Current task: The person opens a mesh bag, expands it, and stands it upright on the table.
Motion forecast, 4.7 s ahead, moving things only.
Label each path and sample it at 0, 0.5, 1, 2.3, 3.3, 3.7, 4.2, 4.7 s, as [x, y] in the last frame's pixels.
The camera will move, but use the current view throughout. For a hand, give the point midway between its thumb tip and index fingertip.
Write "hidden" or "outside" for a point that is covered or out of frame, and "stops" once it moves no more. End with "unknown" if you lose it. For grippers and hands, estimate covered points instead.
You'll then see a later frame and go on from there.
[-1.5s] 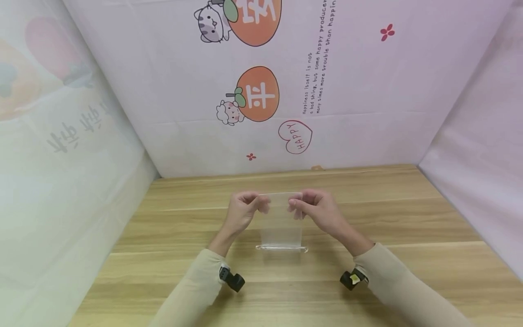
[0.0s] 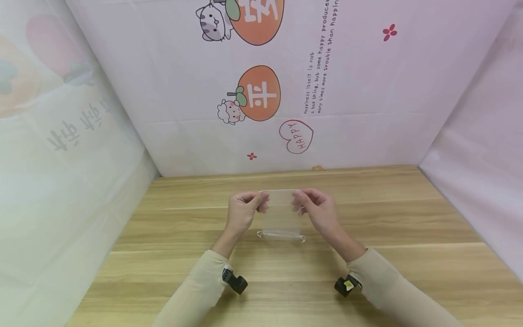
left hand: [273, 196] [274, 196] [276, 198] [276, 200] [276, 201] [275, 203] [284, 206] [289, 207]

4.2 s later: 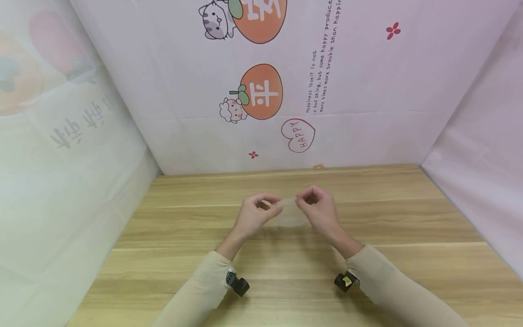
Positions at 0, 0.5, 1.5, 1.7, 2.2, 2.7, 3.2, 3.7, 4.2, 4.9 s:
translucent white mesh drawstring bag: [285, 213] [289, 218] [281, 217] [282, 218] [290, 218] [289, 219] [285, 221] [286, 221] [280, 224] [280, 223]
right hand: [302, 199] [300, 202] [295, 208] [296, 205] [301, 200] [301, 202] [296, 202] [290, 201] stops

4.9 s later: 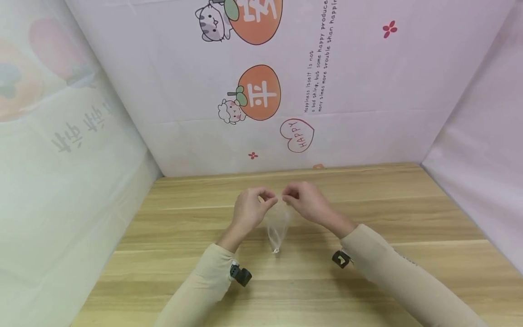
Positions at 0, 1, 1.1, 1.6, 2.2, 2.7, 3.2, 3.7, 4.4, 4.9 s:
translucent white mesh drawstring bag: [279, 223] [278, 220] [279, 221] [275, 221] [277, 222] [277, 222] [278, 218] [276, 214] [277, 204] [278, 204]

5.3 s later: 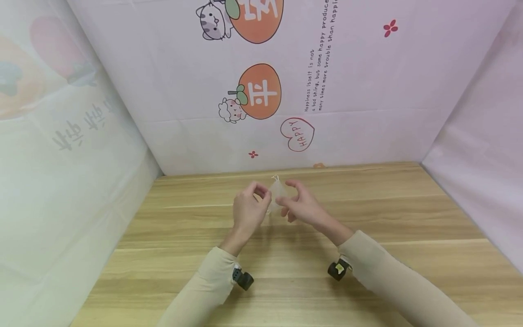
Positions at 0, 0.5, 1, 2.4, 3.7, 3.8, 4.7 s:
translucent white mesh drawstring bag: [276, 195] [279, 191] [280, 189] [278, 191] [278, 212] stops

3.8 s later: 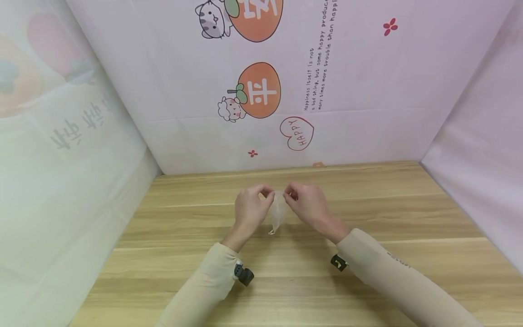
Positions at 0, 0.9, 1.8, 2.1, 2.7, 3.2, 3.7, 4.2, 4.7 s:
translucent white mesh drawstring bag: [278, 211] [278, 210] [279, 211] [278, 208] [276, 196] [275, 183] [276, 180] [278, 183] [282, 189]
left hand: [279, 193] [279, 193] [277, 199] [275, 199] [270, 191] [268, 183] [269, 182] [271, 183] [276, 193]
right hand: [291, 196] [290, 194] [291, 197] [290, 196] [297, 189] [300, 195] [290, 196] [289, 191] [298, 183]

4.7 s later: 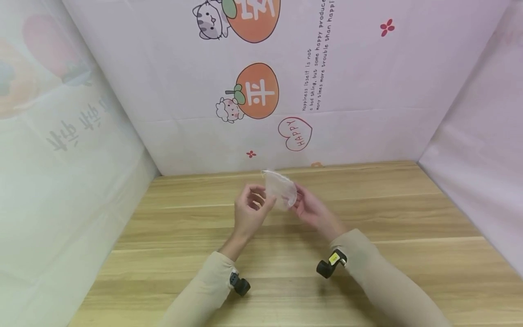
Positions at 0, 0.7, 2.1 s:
translucent white mesh drawstring bag: [280, 190] [284, 195] [282, 204]
left hand: [274, 193] [265, 185] [275, 190]

